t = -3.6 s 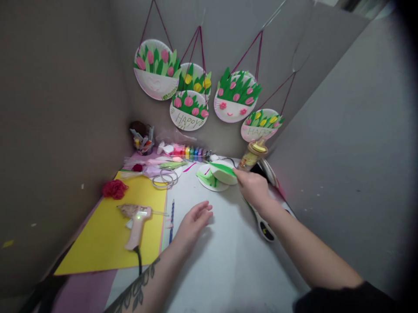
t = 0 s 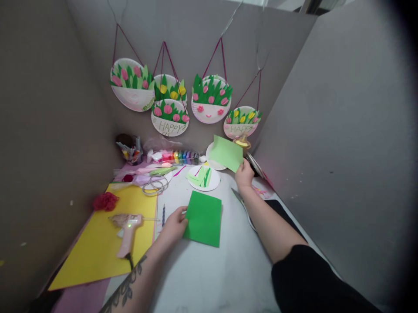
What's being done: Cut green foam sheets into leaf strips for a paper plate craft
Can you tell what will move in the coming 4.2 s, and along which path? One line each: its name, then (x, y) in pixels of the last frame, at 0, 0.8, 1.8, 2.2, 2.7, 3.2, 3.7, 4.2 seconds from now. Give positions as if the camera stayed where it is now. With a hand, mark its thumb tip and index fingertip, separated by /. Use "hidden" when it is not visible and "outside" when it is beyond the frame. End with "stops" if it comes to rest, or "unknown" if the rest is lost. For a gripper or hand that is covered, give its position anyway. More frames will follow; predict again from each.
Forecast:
dark green foam sheet: (203, 218) (201, 221) (202, 206) stops
light green foam sheet: (226, 153) (227, 161) stops
left hand: (189, 222)/(192, 208) (184, 211)/(187, 202) (196, 225)/(197, 228) (192, 221)/(190, 227) (190, 220)/(188, 226) (192, 224)/(199, 222) (190, 228)/(190, 231) (183, 222)/(190, 220)
right hand: (242, 166)/(241, 159) (222, 221)/(216, 224) (211, 220)/(211, 223) (216, 217)/(217, 221) (218, 216)/(219, 221) (219, 217)/(213, 219) (222, 223)/(216, 222) (228, 215)/(218, 214)

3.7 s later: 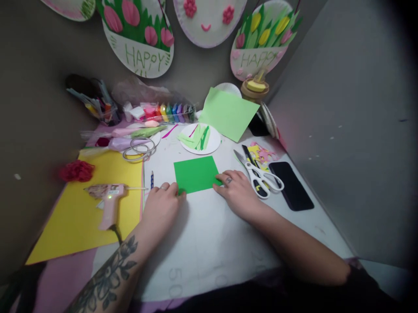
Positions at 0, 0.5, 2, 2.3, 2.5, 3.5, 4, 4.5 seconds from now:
left hand: (181, 197)/(182, 199) (172, 191)/(181, 188) (188, 194)/(191, 192) (188, 195)/(191, 193) (188, 192)/(189, 194) (180, 191)/(184, 190) (187, 195)/(191, 191) (174, 200)/(177, 199)
right hand: (218, 189)/(212, 188) (226, 181)/(215, 180) (207, 190)/(207, 191) (207, 189)/(207, 191) (204, 187)/(206, 190) (213, 180)/(217, 178) (205, 191)/(197, 188) (213, 187)/(209, 186)

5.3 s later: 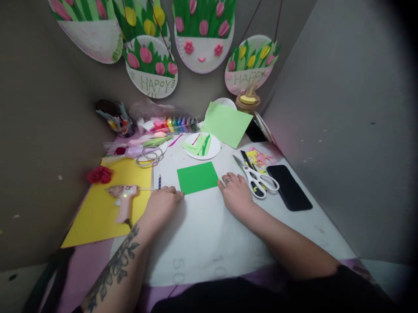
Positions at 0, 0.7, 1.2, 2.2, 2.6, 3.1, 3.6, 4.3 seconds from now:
dark green foam sheet: (197, 177) (201, 176) (197, 178) (189, 173) stops
black and yellow utility knife: (250, 170) (252, 169) (262, 171) (230, 176) (231, 172) (226, 182) stops
left hand: (177, 198)/(181, 199) (193, 189)/(195, 190) (175, 173)/(177, 176) (188, 186)/(191, 186) (184, 184)/(187, 186) (189, 189)/(197, 184) stops
right hand: (224, 187)/(219, 184) (255, 169)/(257, 170) (256, 168)/(263, 169) (229, 176)/(226, 166) (231, 184)/(230, 173) (237, 187)/(225, 176) (240, 184)/(226, 176) (238, 185)/(223, 178)

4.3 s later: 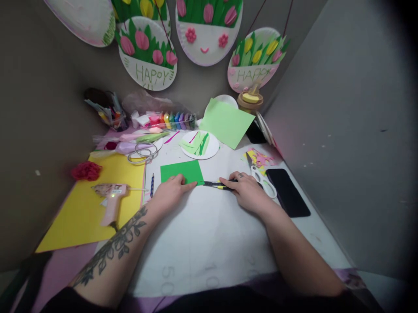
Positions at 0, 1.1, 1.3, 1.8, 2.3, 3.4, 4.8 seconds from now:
dark green foam sheet: (182, 173) (180, 174) (180, 174) (179, 177) (179, 178) stops
black and yellow utility knife: (221, 185) (217, 184) (216, 185) (208, 191) (207, 192) (191, 203) (197, 221)
left hand: (184, 189)/(196, 183) (188, 189)/(190, 190) (186, 189)/(189, 191) (183, 189)/(187, 191) (170, 195)/(180, 195) (173, 195)/(181, 195) (188, 196)/(189, 199)
right hand: (236, 188)/(220, 180) (232, 187)/(214, 180) (232, 189)/(213, 180) (224, 193)/(207, 185) (224, 196)/(205, 185) (208, 207)/(192, 193) (208, 190)/(209, 173)

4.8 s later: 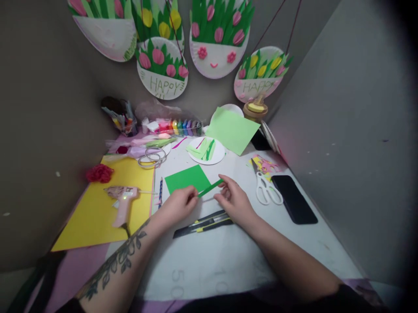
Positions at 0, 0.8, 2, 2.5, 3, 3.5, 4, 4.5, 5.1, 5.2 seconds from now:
white-handled scissors: (265, 184) (265, 184) (261, 184) (260, 183) (274, 171) (220, 202) (211, 207) stops
narrow green foam strip: (210, 188) (219, 189) (177, 179) (177, 179) (172, 177) (163, 176) (153, 179) stops
left hand: (197, 199)/(197, 202) (207, 199)/(203, 207) (188, 179)/(185, 186) (189, 179)/(184, 186) (185, 177)/(182, 182) (181, 176)/(175, 177) (178, 179)/(171, 178) (181, 180)/(175, 180) stops
right hand: (216, 194)/(217, 177) (229, 180)/(235, 189) (263, 187)/(268, 187) (260, 190)/(267, 186) (274, 181)/(270, 176) (218, 221)/(222, 208) (219, 233)/(212, 221) (213, 232)/(212, 221) stops

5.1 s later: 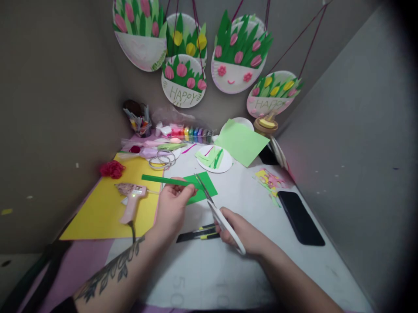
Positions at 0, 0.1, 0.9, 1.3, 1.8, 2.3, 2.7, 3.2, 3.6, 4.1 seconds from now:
narrow green foam strip: (170, 181) (170, 181) (175, 176) (176, 175) (176, 174) (177, 175) (173, 178) (173, 179) (176, 174) (179, 174)
left hand: (194, 184)/(188, 184) (194, 185)/(187, 184) (191, 182)/(184, 181) (192, 182)/(185, 182) (193, 182)/(186, 180) (201, 190)/(194, 185) stops
right hand: (219, 237)/(218, 228) (219, 238)/(218, 227) (221, 239)/(221, 229) (224, 239)/(225, 230) (226, 239)/(225, 229) (228, 240)/(225, 230) (229, 241)/(223, 229) (226, 239)/(222, 228) (229, 239)/(225, 229) (230, 238)/(227, 229)

